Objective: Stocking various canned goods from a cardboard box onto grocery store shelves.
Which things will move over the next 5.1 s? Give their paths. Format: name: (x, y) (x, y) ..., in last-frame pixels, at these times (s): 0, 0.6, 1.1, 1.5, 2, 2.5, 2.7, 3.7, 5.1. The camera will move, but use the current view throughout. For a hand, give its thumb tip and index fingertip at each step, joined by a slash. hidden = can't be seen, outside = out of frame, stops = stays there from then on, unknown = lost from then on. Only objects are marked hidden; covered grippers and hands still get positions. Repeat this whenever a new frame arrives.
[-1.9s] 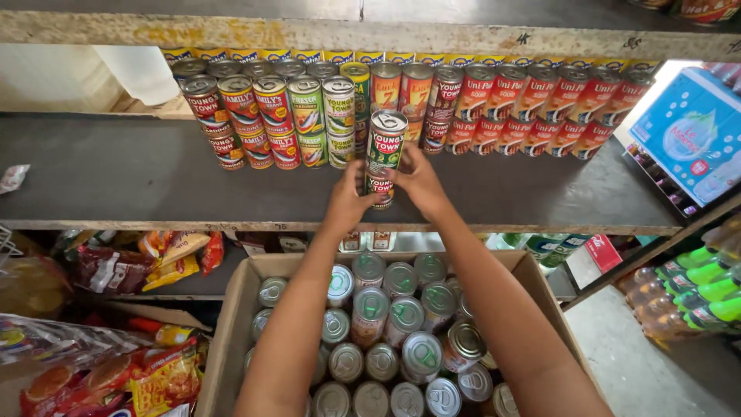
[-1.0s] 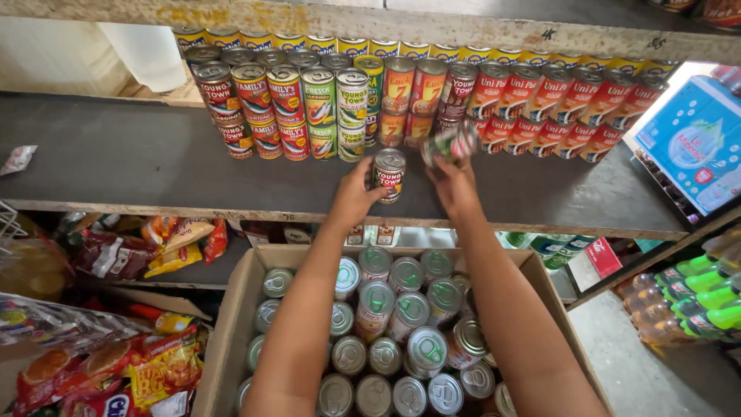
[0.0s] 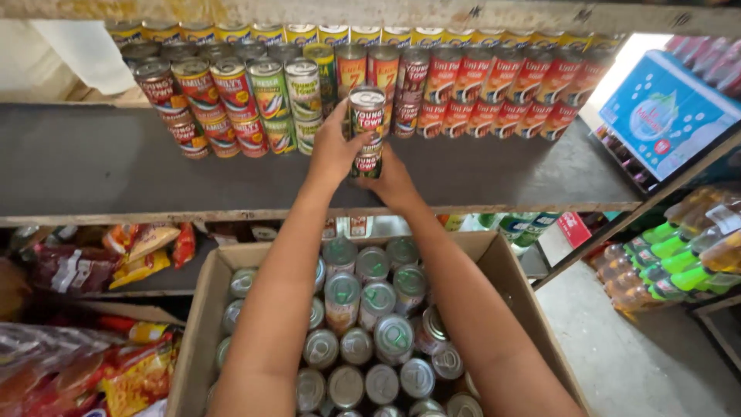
Young's Town sardine can, dark green label: (368, 163) (368, 163) (369, 166) (369, 171) (366, 169) (361, 175) (364, 173) (356, 166) (341, 134)
Young's Town sardine can, dark label: (367, 116) (366, 119) (370, 116) (363, 119) (363, 120) (361, 120) (363, 122) (356, 120) (342, 91)
left hand: (371, 136)/(351, 99) (367, 153)/(357, 133) (366, 153)/(358, 136) (380, 140)/(347, 101) (372, 148)/(354, 116) (368, 150)/(351, 119) (370, 152)/(354, 119) (360, 168)/(338, 136) (351, 163)/(338, 146)
right hand: (356, 183)/(371, 143) (360, 180)/(378, 153) (363, 179)/(377, 153) (354, 186)/(368, 144) (355, 185)/(367, 147) (354, 185)/(370, 140) (354, 185)/(370, 142) (354, 176)/(366, 148) (341, 145)/(357, 126)

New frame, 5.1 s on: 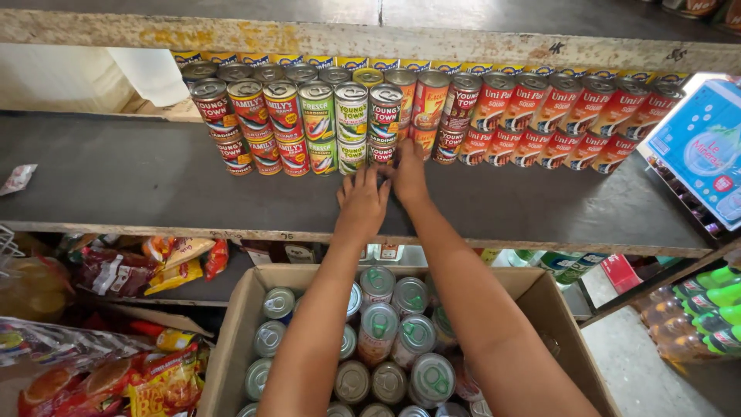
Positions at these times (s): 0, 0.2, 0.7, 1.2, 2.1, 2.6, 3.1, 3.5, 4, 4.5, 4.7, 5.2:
Young's Town sardine can, dark label with yellow patch: hidden hidden hidden outside outside outside outside outside (380, 404) (343, 375) (349, 384) (327, 369)
Century Tuna can with gold base: (483, 386) (483, 386) (483, 386) (483, 386) (483, 386) (483, 386) (483, 386) (506, 389) (502, 378) stops
left hand: (390, 185)/(378, 167) (389, 183)/(382, 167) (384, 178)/(375, 158) (412, 393)/(418, 360) outside outside/(382, 398) outside/(408, 400) outside outside/(377, 372) (357, 404)/(338, 347) (356, 413)/(343, 353) (338, 391)/(322, 339)
right hand: (379, 166)/(397, 148) (380, 165)/(399, 147) (417, 205)/(437, 161) outside outside outside outside (513, 412)/(498, 359) outside outside/(528, 402) outside/(525, 394) outside/(451, 362)

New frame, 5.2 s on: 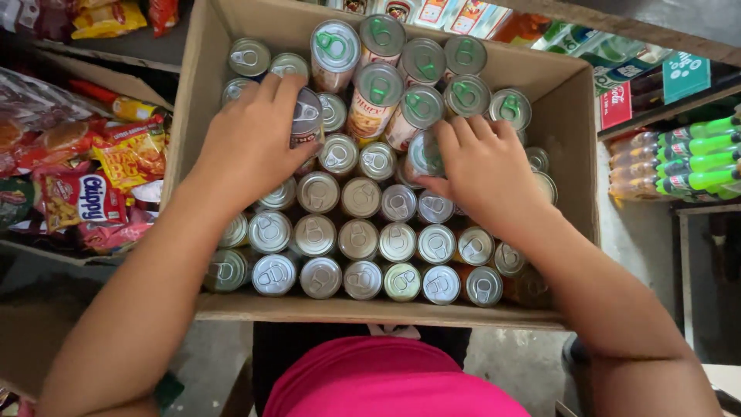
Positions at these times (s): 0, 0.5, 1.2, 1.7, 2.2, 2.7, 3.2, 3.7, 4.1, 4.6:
Young's Town sardine can, dark label with yellow patch: (303, 120) (311, 127) (323, 136) (356, 123) (438, 127) outside outside outside outside outside
Family's sardine can, black and yellow label: (540, 189) (540, 189) (540, 189) (558, 172) (563, 10) outside outside outside outside outside
Century Tuna can with green pull tab: (424, 158) (462, 143) (445, 222) stops
left hand: (314, 146)/(298, 84) (325, 155)/(313, 96) (333, 164)/(321, 97) (362, 161)/(358, 84) (453, 138)/(467, 42) outside outside outside outside outside
right hand: (426, 186)/(442, 132) (484, 151)/(491, 87) (450, 250)/(449, 188) (537, 198)/(568, 136) (522, 41)/outside outside outside outside outside outside

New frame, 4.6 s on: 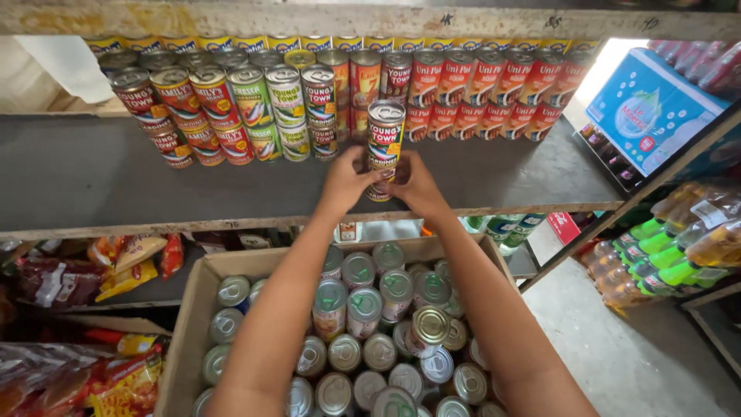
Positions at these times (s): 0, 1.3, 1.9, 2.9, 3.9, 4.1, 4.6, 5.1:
Young's Town sardine can, dark label with yellow patch: (384, 133) (351, 103) (351, 99) hidden hidden hidden hidden (364, 87)
Family's sardine can, black and yellow label: (381, 185) (353, 150) (352, 143) hidden (360, 136) stops
Century Tuna can with gold base: (426, 330) (426, 330) (426, 330) (435, 319) (459, 237) (458, 240) (402, 277) (398, 169)
Century Tuna can with green pull tab: (362, 313) (362, 313) (362, 313) (362, 313) (385, 322) (389, 318) (390, 346) (391, 241)
left hand: (383, 175)/(375, 152) (365, 170)/(348, 150) (366, 169)/(346, 147) (384, 323)/(371, 276) (395, 341)/(393, 296) (401, 333)/(362, 254) (398, 335)/(348, 243) (390, 231)/(342, 140)
right hand: (380, 187)/(389, 160) (351, 154)/(374, 135) (360, 143)/(368, 136) (437, 338)/(443, 287) (477, 279)/(453, 239) (457, 292)/(451, 231) (414, 310)/(413, 261) (396, 256)/(406, 186)

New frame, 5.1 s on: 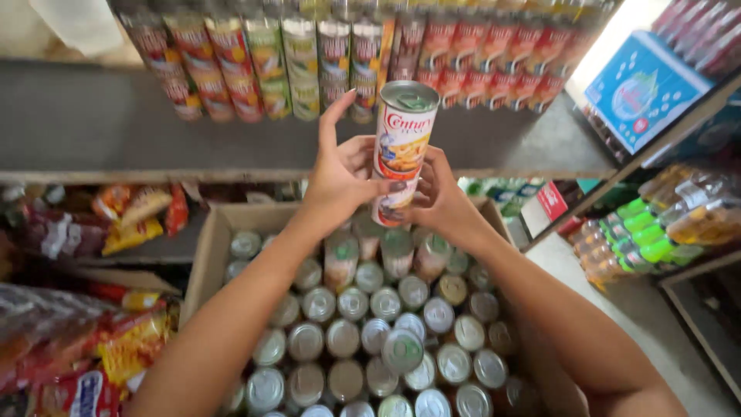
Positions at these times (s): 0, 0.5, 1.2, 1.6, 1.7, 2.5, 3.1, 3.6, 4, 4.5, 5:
Century Tuna can with gold base: (404, 130) (393, 98) (396, 94) (401, 76) (397, 75) (403, 60) hidden hidden hidden hidden hidden
Century Tuna can with green pull tab: (394, 199) (391, 143) (395, 139) (395, 119) (393, 116) (396, 100) (391, 107) stops
Century Tuna can with green pull tab: (431, 256) (431, 256) (431, 256) (431, 256) (431, 256) (431, 256) (436, 249) (455, 221) (425, 227) (402, 235) (402, 236)
Century Tuna can with green pull tab: (396, 253) (396, 253) (396, 253) (396, 253) (396, 253) (396, 253) (396, 253) (406, 252) (402, 260) (397, 271) (401, 271)
left hand: (393, 190)/(350, 100) (399, 123)/(388, 104) (402, 127)/(388, 103) (399, 134)/(385, 103) (393, 133)/(381, 105) (401, 132)/(398, 101) (406, 260)/(405, 227) (399, 272)/(414, 253) (409, 273)/(398, 221) (412, 262)/(390, 212) (410, 260)/(392, 215)
right hand: (397, 216)/(409, 150) (385, 149)/(400, 115) (388, 148)/(409, 124) (391, 121)/(411, 97) (389, 120)/(407, 97) (401, 112)/(411, 95) (442, 259)/(443, 223) (454, 238)/(466, 192) (427, 245)/(447, 188) (418, 244)/(426, 197) (398, 281)/(400, 242)

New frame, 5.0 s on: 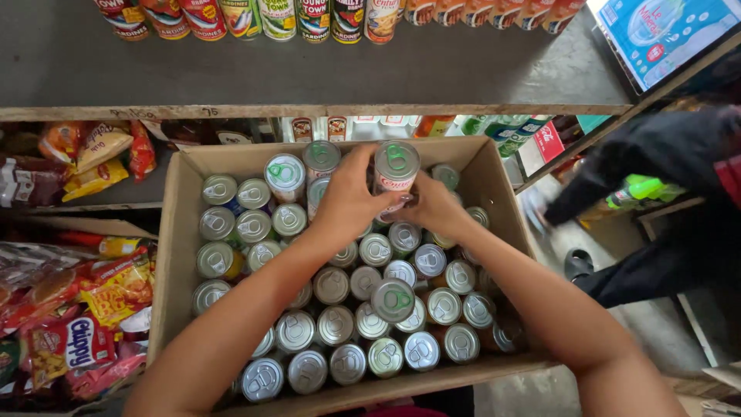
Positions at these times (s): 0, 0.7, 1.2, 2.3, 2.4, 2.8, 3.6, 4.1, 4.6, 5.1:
Century Tuna can with green pull tab: (395, 170) (428, 90) outside outside outside outside outside hidden hidden hidden
Century Tuna can with green pull tab: (393, 208) (417, 166) (444, 48) (433, 33) (432, 30) (429, 16) (421, 16) stops
Century Tuna can with green pull tab: (394, 158) (394, 158) (394, 158) (394, 158) (394, 158) (394, 158) (394, 158) (388, 161) (429, 139) (396, 177)
Century Tuna can with green pull tab: (365, 170) (365, 170) (365, 170) (365, 170) (365, 170) (365, 170) (365, 170) (363, 169) (377, 196) (377, 219)
left hand: (402, 197)/(384, 148) (440, 111)/(410, 73) (470, 14)/outside (430, 58)/(416, 24) (431, 55)/(418, 23) (434, 61)/(418, 21) (403, 86)/(394, 39) (377, 194)/(359, 146) (381, 215)/(375, 153) (383, 222)/(367, 142)
right hand: (388, 218)/(391, 178) (412, 172)/(424, 134) (431, 50)/(460, 22) (422, 38)/(455, 17) (419, 34)/(450, 22) (418, 26)/(443, 12) (445, 68)/(453, 37) (387, 183)/(389, 136) (423, 160)/(447, 102) (397, 194)/(412, 129)

